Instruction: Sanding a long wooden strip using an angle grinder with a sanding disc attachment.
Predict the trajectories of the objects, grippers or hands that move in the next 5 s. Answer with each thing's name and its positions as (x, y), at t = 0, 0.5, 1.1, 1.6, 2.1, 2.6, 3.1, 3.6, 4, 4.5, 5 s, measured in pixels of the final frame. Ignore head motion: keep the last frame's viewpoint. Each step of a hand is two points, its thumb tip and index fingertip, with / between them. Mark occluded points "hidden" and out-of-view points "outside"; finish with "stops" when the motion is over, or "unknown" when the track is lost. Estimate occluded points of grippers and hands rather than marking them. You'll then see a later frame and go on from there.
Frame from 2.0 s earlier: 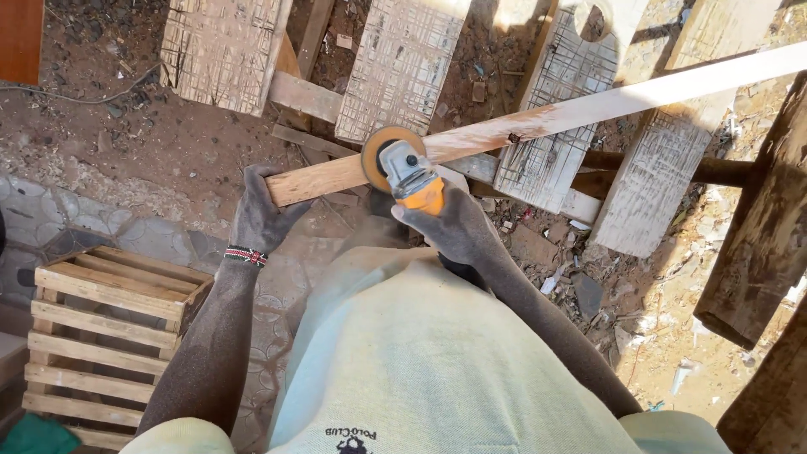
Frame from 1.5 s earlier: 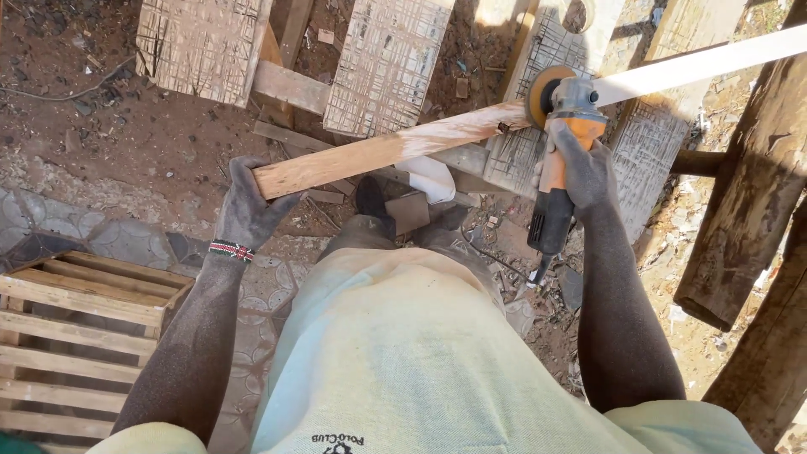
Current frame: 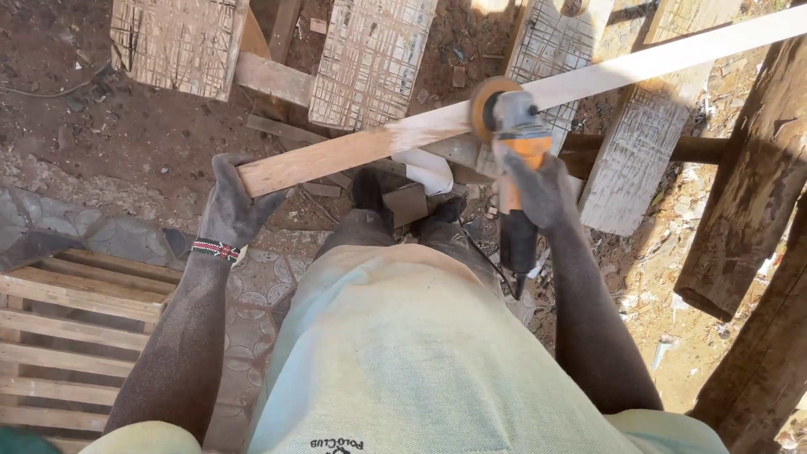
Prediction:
orange angle grinder with sanding disc: (521, 153) (450, 174) (482, 167) (540, 144) (426, 178) (520, 157) (484, 165) (572, 155) (523, 148) (463, 151) (419, 160)
long wooden strip: (540, 95) (520, 101) (521, 100) (520, 101) (521, 100) (536, 96) (531, 94) (620, 60) (589, 60) (563, 67) (557, 68)
left hand: (288, 190)/(248, 161) (287, 191)/(246, 162) (288, 193)/(249, 163) (290, 190)/(250, 159) (290, 193)/(248, 162) (287, 192)/(249, 162) (291, 184)/(251, 153) (369, 144)/(338, 112) (364, 135)/(341, 93) (360, 141)/(344, 105) (362, 146)/(344, 105)
right hand: (490, 151)/(495, 164) (428, 184)/(437, 188) (453, 172)/(461, 185) (494, 145)/(511, 157) (416, 180)/(426, 189) (484, 156)/(492, 160) (461, 173)/(470, 177) (541, 149)/(555, 139) (494, 147)/(516, 125) (439, 157)/(443, 157) (400, 174)/(421, 174)

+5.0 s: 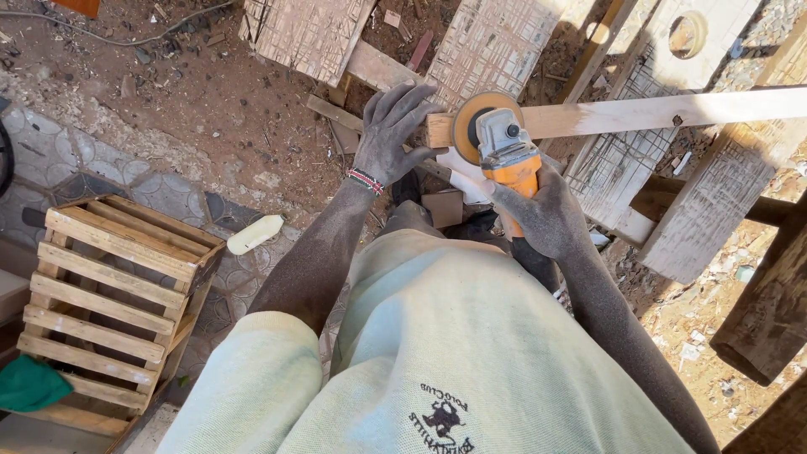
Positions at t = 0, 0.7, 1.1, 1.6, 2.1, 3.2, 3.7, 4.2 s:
orange angle grinder with sanding disc: (513, 175) (489, 178) (482, 173) (500, 175) (514, 196) (517, 169) (549, 167) (528, 172)
right hand: (492, 186)/(510, 189) (472, 190)/(485, 180) (464, 184)/(476, 171) (476, 187)/(489, 173) (492, 205)/(508, 194) (485, 177)/(502, 172) (514, 161)/(532, 171) (499, 176)/(515, 184)

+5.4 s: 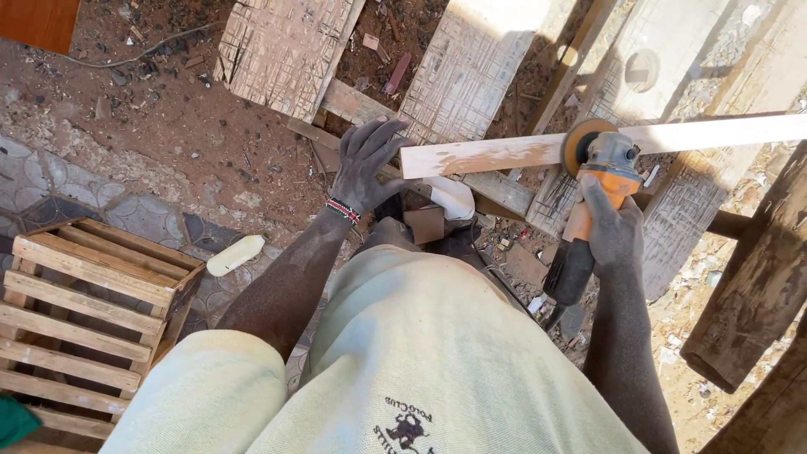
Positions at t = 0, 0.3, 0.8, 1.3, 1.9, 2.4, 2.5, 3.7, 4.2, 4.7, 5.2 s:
orange angle grinder with sanding disc: (601, 192) (562, 196) (496, 202) (475, 223) (485, 222) (486, 204) (511, 196) (517, 199) (518, 213) (522, 216) (555, 214)
right hand: (582, 175)/(586, 190) (533, 184)/(542, 199) (467, 208)/(484, 211) (451, 229)/(478, 225) (459, 226)/(483, 220) (464, 206)/(483, 206) (480, 192)/(502, 199) (488, 194)/(504, 193) (489, 214)/(507, 214) (493, 216)/(510, 221) (531, 205)/(543, 213)

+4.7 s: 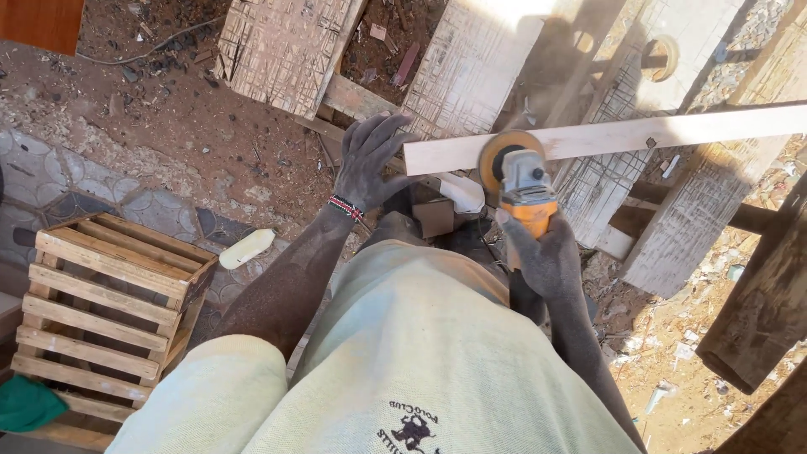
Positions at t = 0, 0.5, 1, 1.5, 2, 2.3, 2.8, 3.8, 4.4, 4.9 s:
orange angle grinder with sanding disc: (528, 214) (564, 212) (591, 209) (539, 203) (476, 210) (563, 199) (474, 217) (558, 200) (548, 203) (521, 199)
right hand: (498, 215)/(517, 220) (538, 203)/(551, 211) (566, 196)/(577, 205) (516, 197)/(518, 204) (456, 216)/(470, 217) (526, 187)/(531, 199) (450, 228)/(468, 226) (528, 191)/(527, 206) (515, 199)/(522, 205) (495, 201)/(502, 206)

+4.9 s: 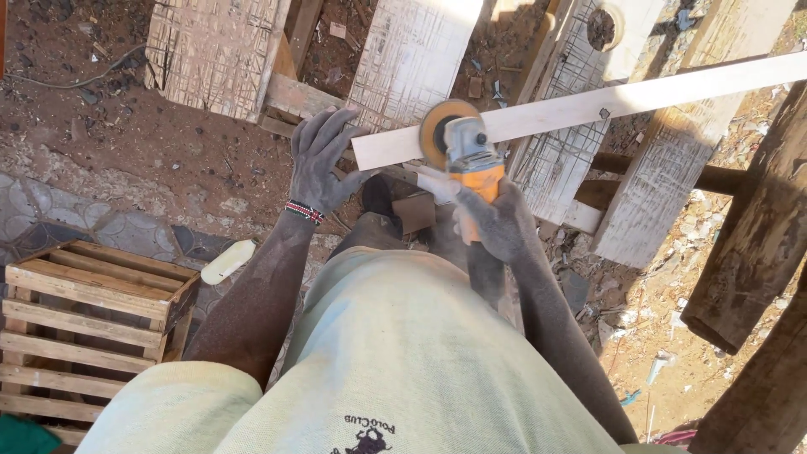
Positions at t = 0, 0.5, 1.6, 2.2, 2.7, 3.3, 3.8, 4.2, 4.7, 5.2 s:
orange angle grinder with sanding disc: (477, 183) (580, 163) (556, 175) (467, 204) (598, 213) (641, 265) (630, 276) (623, 248) (521, 189) (457, 182)
long wooden strip: (607, 102) (619, 100) (609, 101) (608, 105) (621, 96) (646, 95) (651, 98) (617, 106) (602, 108) (586, 108)
left hand: (379, 170)/(367, 130) (379, 168)/(368, 127) (381, 167)/(368, 128) (378, 169)/(366, 128) (370, 161)/(364, 116) (382, 146)/(375, 125) (376, 140)/(381, 105) (375, 144)/(380, 115) (376, 147)/(372, 118) (377, 147)/(373, 114)
right hand: (450, 187)/(460, 192) (563, 148)/(552, 176) (533, 166)/(530, 185) (443, 212)/(452, 210) (583, 201)/(576, 195) (661, 255)/(620, 257) (652, 266)/(624, 263) (612, 225)/(619, 224) (489, 197)/(503, 171) (441, 177)/(439, 179)

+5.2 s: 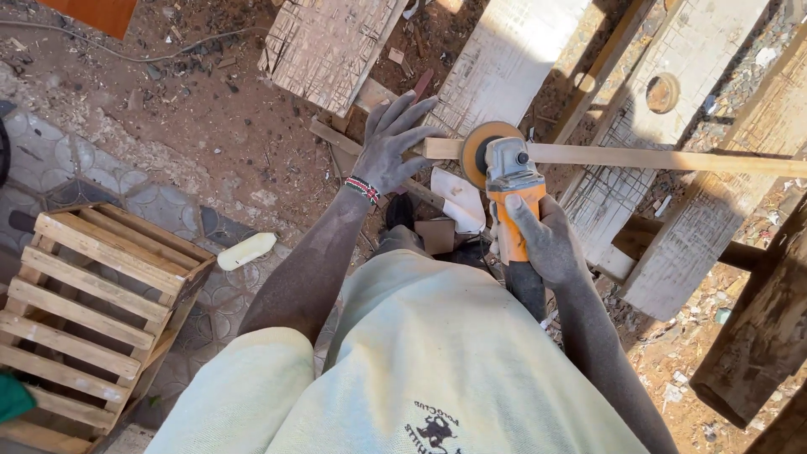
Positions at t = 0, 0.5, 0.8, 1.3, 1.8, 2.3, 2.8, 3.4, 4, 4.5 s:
orange angle grinder with sanding disc: (517, 204) (495, 199) (506, 204) (505, 203) (507, 184) (504, 182) (496, 178) (475, 188) (616, 210) (498, 194)
right hand: (506, 196)/(498, 199) (483, 195)/(480, 202) (492, 198)/(490, 205) (487, 201)/(489, 206) (495, 177)/(491, 188) (489, 173)/(488, 190) (482, 168)/(480, 187) (464, 181)/(468, 195) (627, 186)/(591, 206) (491, 183)/(475, 205)

